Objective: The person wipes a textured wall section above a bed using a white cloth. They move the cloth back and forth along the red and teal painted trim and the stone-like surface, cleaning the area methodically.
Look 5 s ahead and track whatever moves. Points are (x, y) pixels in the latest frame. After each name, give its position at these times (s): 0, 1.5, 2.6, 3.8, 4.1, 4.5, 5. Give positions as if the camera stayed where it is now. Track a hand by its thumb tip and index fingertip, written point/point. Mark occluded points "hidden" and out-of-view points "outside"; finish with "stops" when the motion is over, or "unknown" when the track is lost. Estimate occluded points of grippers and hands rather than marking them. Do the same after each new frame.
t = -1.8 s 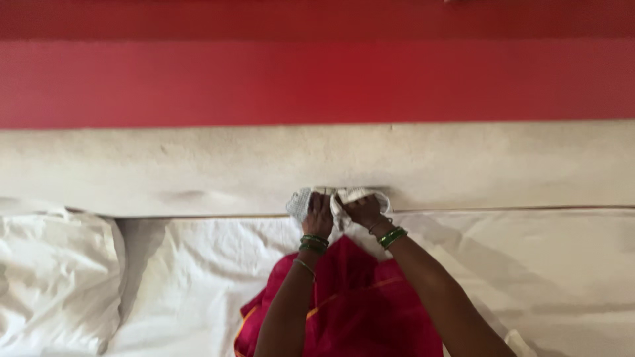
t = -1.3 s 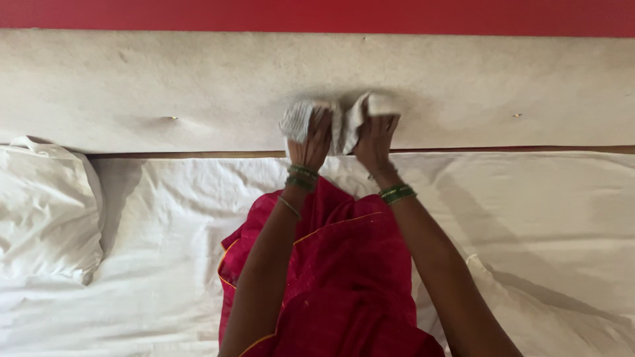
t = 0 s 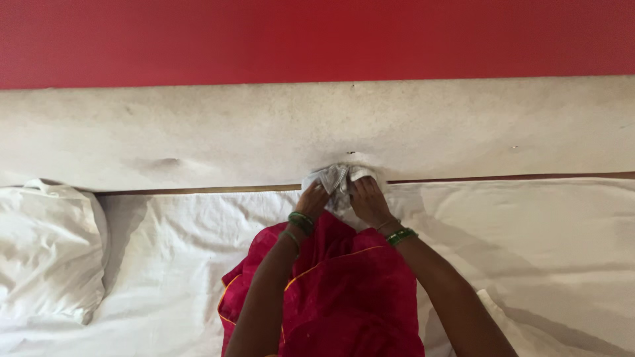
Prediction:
white checked cloth: (338, 184) (326, 190) (322, 149) outside outside outside outside
left hand: (327, 196)/(333, 188) (314, 205)/(318, 186) (319, 150)/(308, 122) outside outside outside outside
right hand: (351, 198)/(350, 187) (329, 195)/(331, 171) (329, 134)/(336, 117) outside outside outside outside

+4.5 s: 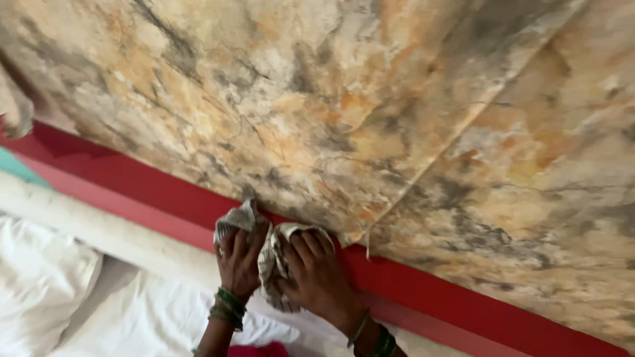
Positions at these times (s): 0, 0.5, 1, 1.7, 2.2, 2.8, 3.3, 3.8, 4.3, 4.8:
white checked cloth: (272, 254) (295, 271) (250, 240) (231, 220) (288, 247) (281, 275) (178, 244) (147, 231) (187, 247) (174, 241)
left hand: (268, 258)/(263, 227) (289, 268)/(271, 231) (241, 241)/(237, 208) (220, 229)/(233, 200) (285, 249)/(280, 221) (274, 257)/(282, 241) (173, 236)/(164, 203) (144, 224)/(144, 199) (187, 234)/(160, 223) (227, 259)/(195, 236)
right hand: (277, 283)/(286, 245) (313, 299)/(307, 256) (270, 277)/(277, 227) (239, 240)/(266, 203) (287, 259)/(311, 230) (294, 288)/(288, 272) (200, 257)/(181, 225) (167, 257)/(137, 217) (180, 260)/(166, 217) (158, 247)/(153, 213)

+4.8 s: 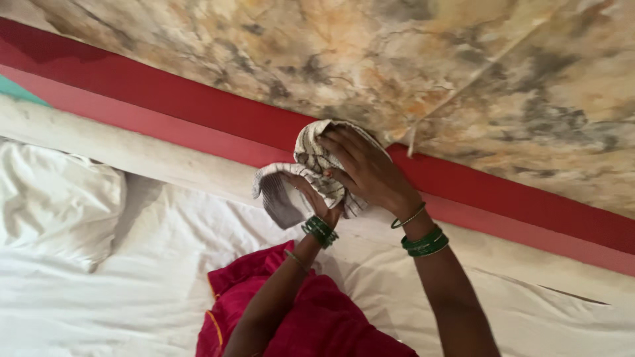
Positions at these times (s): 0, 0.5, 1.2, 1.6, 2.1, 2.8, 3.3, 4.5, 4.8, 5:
white checked cloth: (313, 171) (237, 164) (190, 161) (165, 158) (244, 173) (328, 182) (297, 176) (154, 151) (204, 148) (251, 151)
left hand: (347, 188)/(310, 168) (280, 171)/(275, 151) (251, 162)/(263, 148) (209, 156)/(212, 141) (265, 182)/(259, 173) (369, 187)/(380, 178) (334, 182)/(335, 164) unknown
right hand: (327, 172)/(321, 137) (231, 175)/(211, 125) (169, 167)/(126, 121) (138, 161)/(95, 120) (244, 182)/(200, 136) (343, 192)/(323, 149) (296, 184)/(283, 142) (155, 152)/(104, 121) (208, 155)/(169, 119) (253, 162)/(226, 124)

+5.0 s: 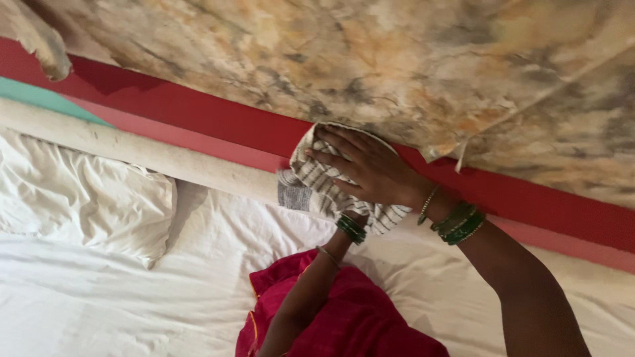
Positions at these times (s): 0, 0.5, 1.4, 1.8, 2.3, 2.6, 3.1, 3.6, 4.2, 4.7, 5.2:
white checked cloth: (332, 177) (398, 174) (399, 156) (412, 157) (403, 168) (356, 157) (415, 175) (422, 167) (380, 151) (416, 145) (437, 144)
right hand: (333, 186)/(309, 151) (419, 182)/(409, 141) (417, 160)/(427, 128) (423, 179)/(428, 160) (416, 203)/(410, 192) (360, 196)/(355, 188) (420, 207)/(424, 195) (402, 205)/(405, 192) (362, 189)/(366, 171) (424, 170)/(442, 154) (435, 171)/(456, 153)

